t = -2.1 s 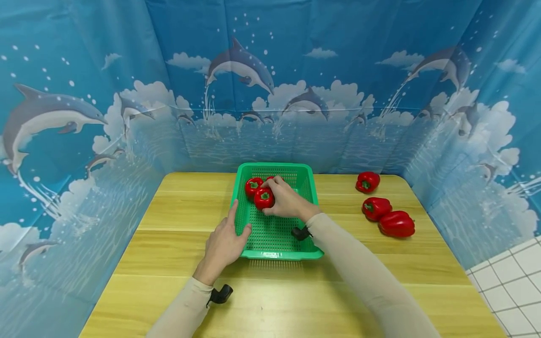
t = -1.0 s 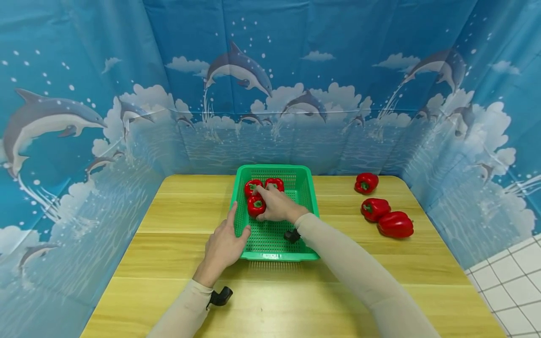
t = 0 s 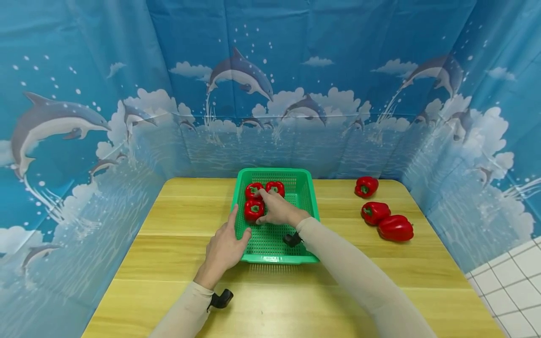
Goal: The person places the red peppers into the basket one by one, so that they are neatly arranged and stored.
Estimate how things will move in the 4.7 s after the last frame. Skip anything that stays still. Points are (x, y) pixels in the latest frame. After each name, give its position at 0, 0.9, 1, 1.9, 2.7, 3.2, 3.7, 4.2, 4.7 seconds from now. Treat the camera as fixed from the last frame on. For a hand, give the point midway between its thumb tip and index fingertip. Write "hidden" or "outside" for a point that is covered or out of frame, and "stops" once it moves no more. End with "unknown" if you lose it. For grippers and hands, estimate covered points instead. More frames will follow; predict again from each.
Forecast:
right hand: (263, 209) (274, 202) (276, 203) (304, 203) (343, 209) (372, 211) (392, 214) (398, 219) (399, 220)

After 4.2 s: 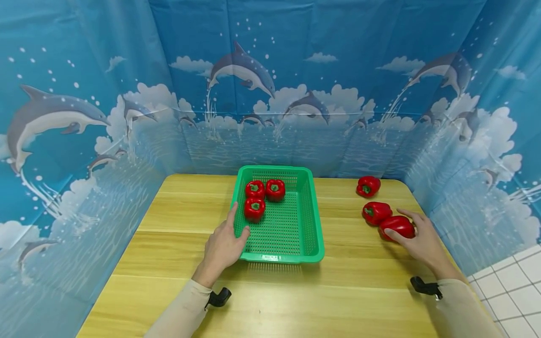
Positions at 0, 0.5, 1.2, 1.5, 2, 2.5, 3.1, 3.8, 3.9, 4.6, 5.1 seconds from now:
large red bell pepper: (396, 228) (397, 228) (399, 228) (397, 224) (377, 214) (358, 211) (333, 200) (311, 199) (309, 198) (298, 194) (287, 196)
right hand: (400, 220) (401, 221) (405, 221) (402, 217) (385, 209) (363, 206) (339, 198) (317, 198) (314, 197) (303, 191) (291, 194)

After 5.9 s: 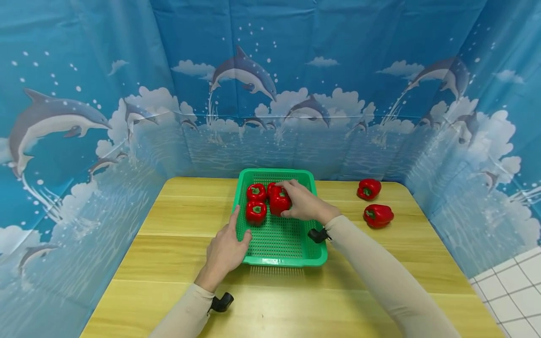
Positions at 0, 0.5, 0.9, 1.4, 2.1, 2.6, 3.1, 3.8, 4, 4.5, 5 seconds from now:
right hand: (286, 199) (284, 202) (283, 204) (281, 207) (282, 206) (284, 204) (289, 200) (302, 197) (309, 198) (331, 201) (355, 208)

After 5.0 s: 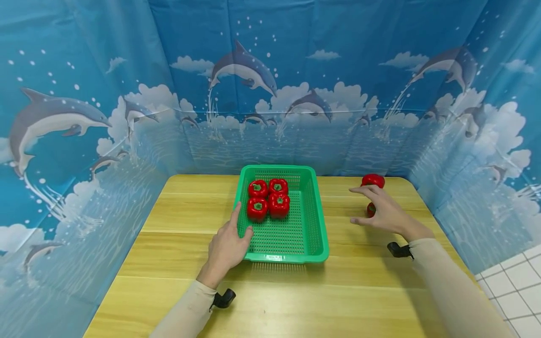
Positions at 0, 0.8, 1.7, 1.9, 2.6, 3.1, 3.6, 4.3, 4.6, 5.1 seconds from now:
red bell pepper: (372, 209) (378, 212) (364, 209) (360, 208) (348, 202) (327, 201) (304, 207) (283, 214) (274, 217) (266, 222)
left hand: (254, 214) (254, 214) (254, 214) (254, 214) (254, 214) (254, 218) (256, 222) stops
right hand: (358, 205) (378, 213) (365, 209) (361, 207) (349, 200) (330, 199) (307, 203) (285, 214) (276, 218) (271, 223)

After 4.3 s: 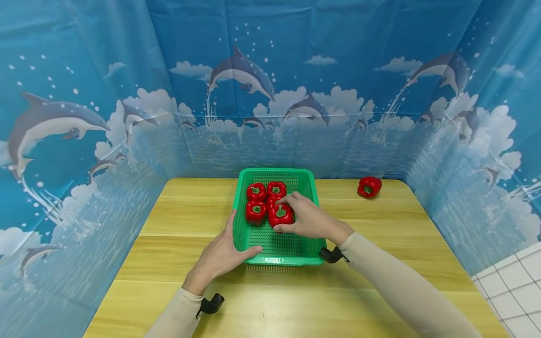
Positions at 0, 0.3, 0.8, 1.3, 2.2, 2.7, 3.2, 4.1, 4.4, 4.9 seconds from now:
red bell pepper: (281, 216) (272, 219) (265, 224) (258, 228) (251, 230) stops
right hand: (284, 217) (275, 220) (269, 225) (266, 227) (264, 229) (265, 228) (279, 217) (310, 196) (326, 190) (348, 185)

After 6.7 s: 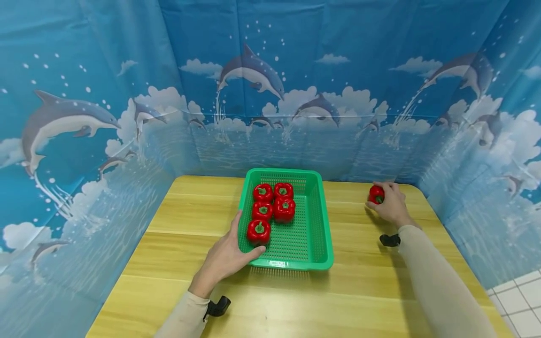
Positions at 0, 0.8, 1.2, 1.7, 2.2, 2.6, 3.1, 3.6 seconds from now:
red bell pepper: (377, 194) (375, 199) (374, 199) (374, 203) (366, 203) (356, 204) (347, 203) (333, 204)
right hand: (379, 193) (378, 197) (381, 197) (379, 200) (373, 200) (366, 199) (356, 198) (341, 201)

